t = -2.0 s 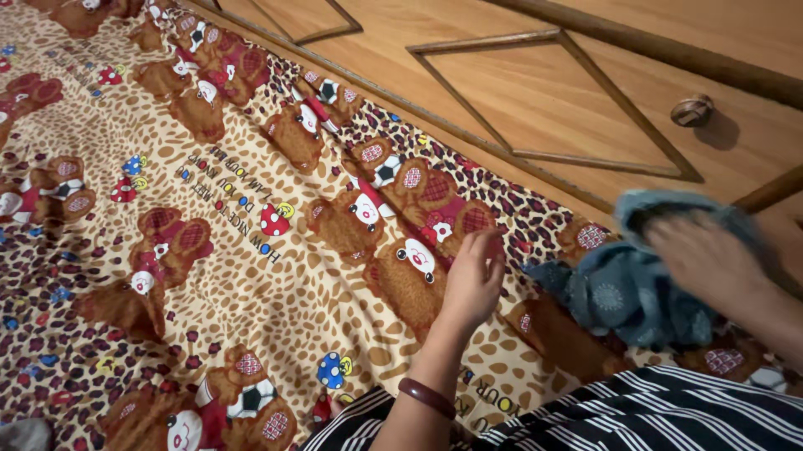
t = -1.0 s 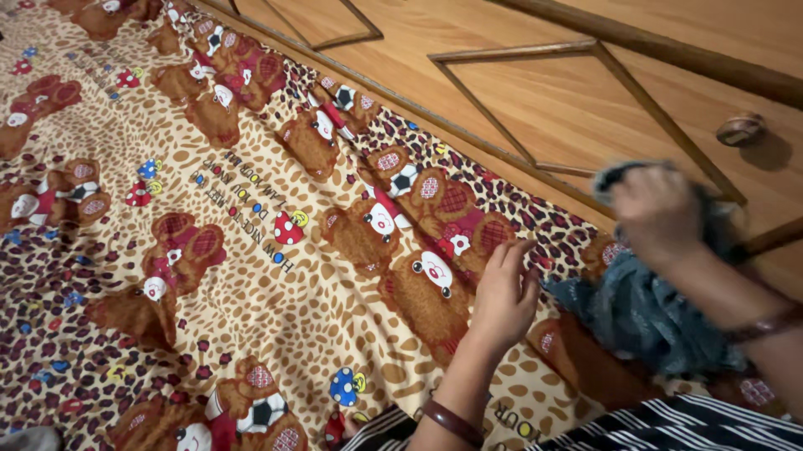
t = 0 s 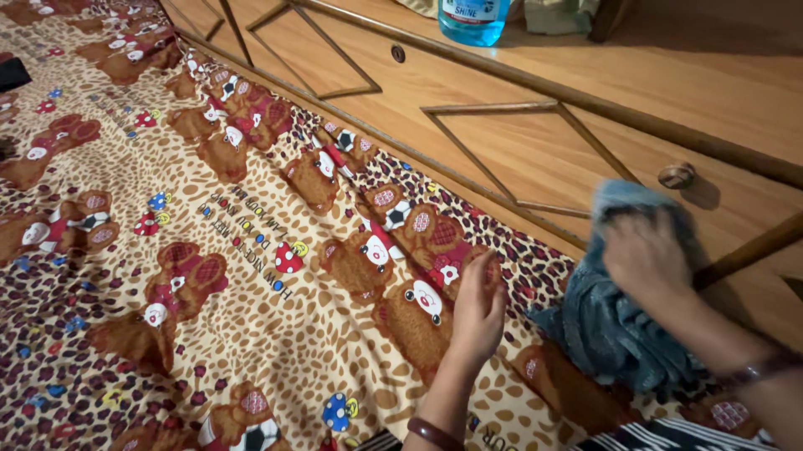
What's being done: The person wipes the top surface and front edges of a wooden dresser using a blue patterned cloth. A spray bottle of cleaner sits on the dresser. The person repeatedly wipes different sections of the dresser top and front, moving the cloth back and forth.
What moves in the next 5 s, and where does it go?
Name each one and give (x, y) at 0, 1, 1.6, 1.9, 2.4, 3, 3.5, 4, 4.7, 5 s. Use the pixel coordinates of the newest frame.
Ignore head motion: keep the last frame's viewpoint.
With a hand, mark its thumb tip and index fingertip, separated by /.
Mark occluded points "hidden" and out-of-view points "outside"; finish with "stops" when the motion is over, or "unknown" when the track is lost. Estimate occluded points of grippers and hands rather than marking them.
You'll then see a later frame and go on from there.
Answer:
blue patterned cloth: (615, 301) (533, 263) (514, 268) (508, 244) (506, 246) (465, 228) (539, 277) (560, 279) (529, 252) (570, 285)
left hand: (501, 283)/(493, 251) (466, 274)/(448, 241) (455, 269)/(442, 239) (434, 257)/(405, 223) (432, 260)/(414, 232) (440, 262)/(423, 233) (453, 273)/(442, 244) (491, 298)/(492, 268) (465, 278)/(467, 263) (463, 277)/(462, 263)
right hand: (612, 241)/(608, 230) (471, 178)/(478, 162) (491, 194)/(490, 173) (465, 151)/(463, 131) (500, 144)/(496, 124) (433, 165)/(424, 149) (572, 266)/(557, 242) (607, 298)/(594, 271) (429, 225)/(445, 196) (506, 272)/(528, 240)

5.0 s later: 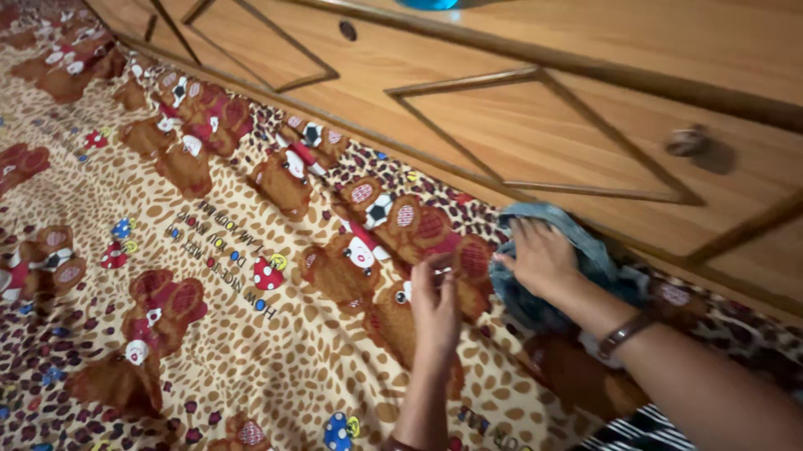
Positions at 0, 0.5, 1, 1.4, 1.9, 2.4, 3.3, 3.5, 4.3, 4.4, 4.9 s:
blue patterned cloth: (565, 263) (599, 284) (596, 281) (593, 278) (585, 272) (595, 278) (579, 271) (633, 252) (618, 277) (636, 269) (658, 268)
left hand: (450, 275)/(447, 260) (501, 326)/(502, 293) (494, 325)/(498, 305) (501, 320)/(508, 296) (496, 327)/(505, 300) (497, 326)/(504, 305) (546, 319)/(560, 299) (669, 246)/(702, 210) (734, 166)/outside (728, 169)/outside (730, 165)/outside
right hand: (496, 258)/(515, 221) (684, 271)/(683, 275) (690, 246)/(722, 241) (705, 231)/(725, 233) (679, 242)/(692, 243) (695, 231)/(708, 228) (657, 229)/(660, 220) (718, 212)/(720, 201) (671, 227)/(675, 223) (704, 219)/(706, 211) (727, 216)/(725, 213)

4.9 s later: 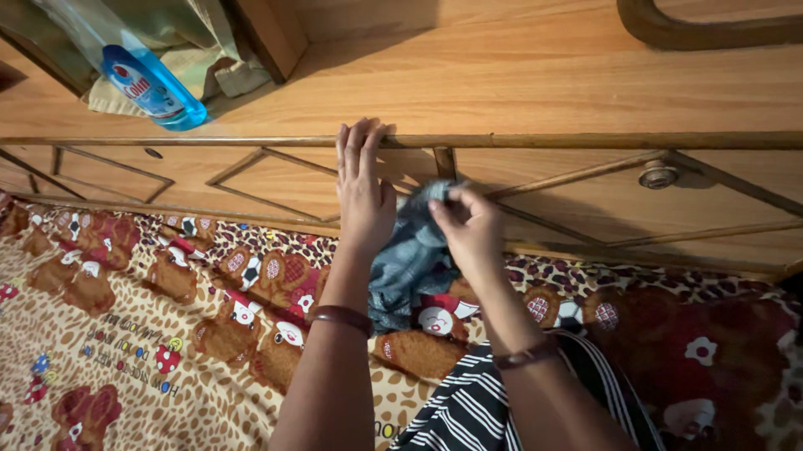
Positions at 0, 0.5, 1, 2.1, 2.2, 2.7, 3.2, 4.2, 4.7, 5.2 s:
blue patterned cloth: (410, 257) (411, 255) (410, 258) (408, 280) (411, 292) (377, 264) (365, 197) (378, 220) (369, 224) (381, 227)
left hand: (382, 183)/(381, 127) (381, 184)/(381, 127) (381, 187)/(384, 129) (379, 197)/(378, 141) (405, 217)/(406, 189) (338, 197)/(341, 205) (429, 184)/(407, 147) (375, 146)/(355, 124) (345, 141)/(322, 131) (375, 143)/(343, 133)
right hand: (438, 208)/(442, 206) (440, 208)/(443, 200) (440, 211)/(441, 204) (434, 231)/(417, 229) (419, 240)/(402, 225) (431, 201)/(442, 164) (458, 190)/(458, 159) (462, 185)/(460, 171) (466, 188)/(461, 175) (453, 188)/(455, 144)

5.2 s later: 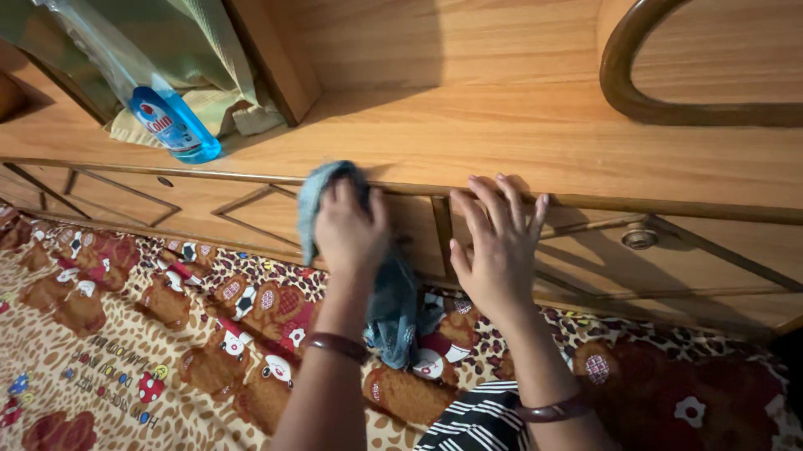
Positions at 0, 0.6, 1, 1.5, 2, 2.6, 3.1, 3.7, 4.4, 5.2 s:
blue patterned cloth: (379, 273) (384, 277) (389, 281) (371, 272) (363, 269) (386, 273) (354, 302) (327, 320) (523, 262) (445, 235)
left hand: (379, 193)/(349, 181) (389, 202)/(365, 185) (400, 213)/(374, 196) (370, 199)/(344, 184) (366, 191)/(340, 175) (427, 214)/(395, 189) (291, 258)/(288, 235) (263, 291)/(268, 269) (314, 322)/(291, 278) (317, 332)/(305, 295)
right hand: (451, 242)/(455, 201) (449, 244)/(456, 190) (450, 247)/(456, 192) (449, 243)/(455, 195) (448, 246)/(452, 196) (452, 245)/(455, 199) (411, 285)/(420, 248) (387, 326)/(386, 321) (581, 216)/(599, 181) (433, 192)/(439, 145)

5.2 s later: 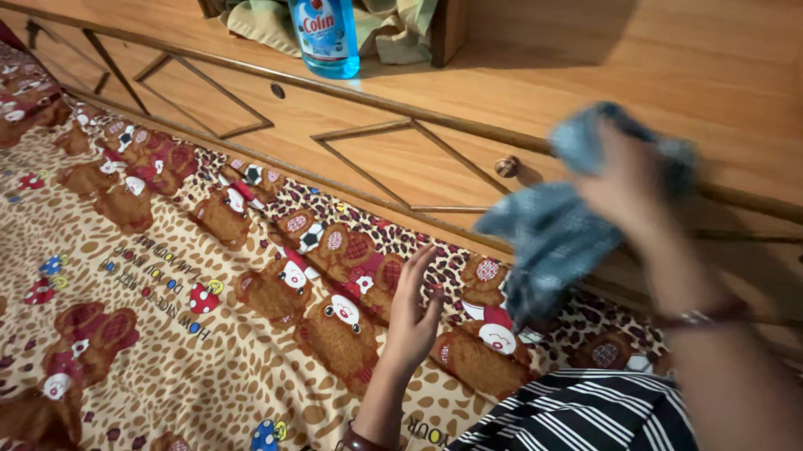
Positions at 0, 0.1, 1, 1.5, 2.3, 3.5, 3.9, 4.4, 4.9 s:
blue patterned cloth: (575, 215) (633, 240) (661, 285) (626, 246) (631, 226) (561, 194) (469, 177) (568, 177) (615, 246)
left hand: (440, 288)/(434, 248) (437, 286)/(432, 246) (450, 284)/(441, 243) (433, 292)/(423, 250) (459, 153)/(461, 116) (428, 113)/(422, 87) (426, 115)/(421, 86) (424, 117)/(418, 91) (560, 169)/(555, 140)
right hand: (573, 170)/(595, 122) (651, 190)/(683, 153) (673, 211)/(705, 170) (665, 200)/(702, 154) (652, 181)/(679, 137) (502, 131)/(519, 106) (448, 81)/(460, 56) (622, 98)/(649, 78) (583, 172)/(600, 153)

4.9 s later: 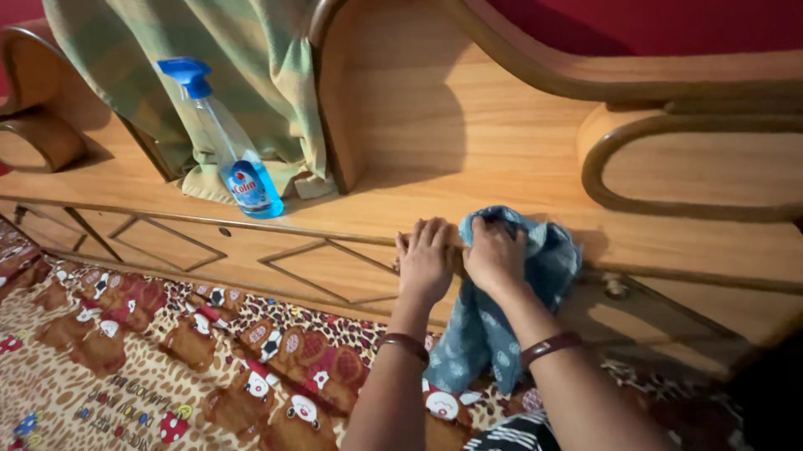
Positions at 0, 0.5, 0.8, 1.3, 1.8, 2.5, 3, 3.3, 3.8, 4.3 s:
blue patterned cloth: (508, 301) (701, 331) (658, 305) (613, 292) (674, 296) (705, 234) (748, 281) (737, 246) (781, 293) (719, 280)
left hand: (450, 247)/(444, 225) (452, 256)/(448, 221) (470, 225)/(462, 223) (479, 230)/(473, 211) (479, 232)/(470, 206) (544, 215)/(532, 188) (541, 212)/(530, 188) (540, 212)/(528, 187) stops
right hand: (470, 246)/(481, 229) (739, 243)/(771, 230) (580, 236)/(597, 210) (577, 219)/(585, 196) (619, 242)/(632, 221) (638, 169)/(681, 139) outside (664, 156)/(714, 135) outside (621, 192)/(632, 150)

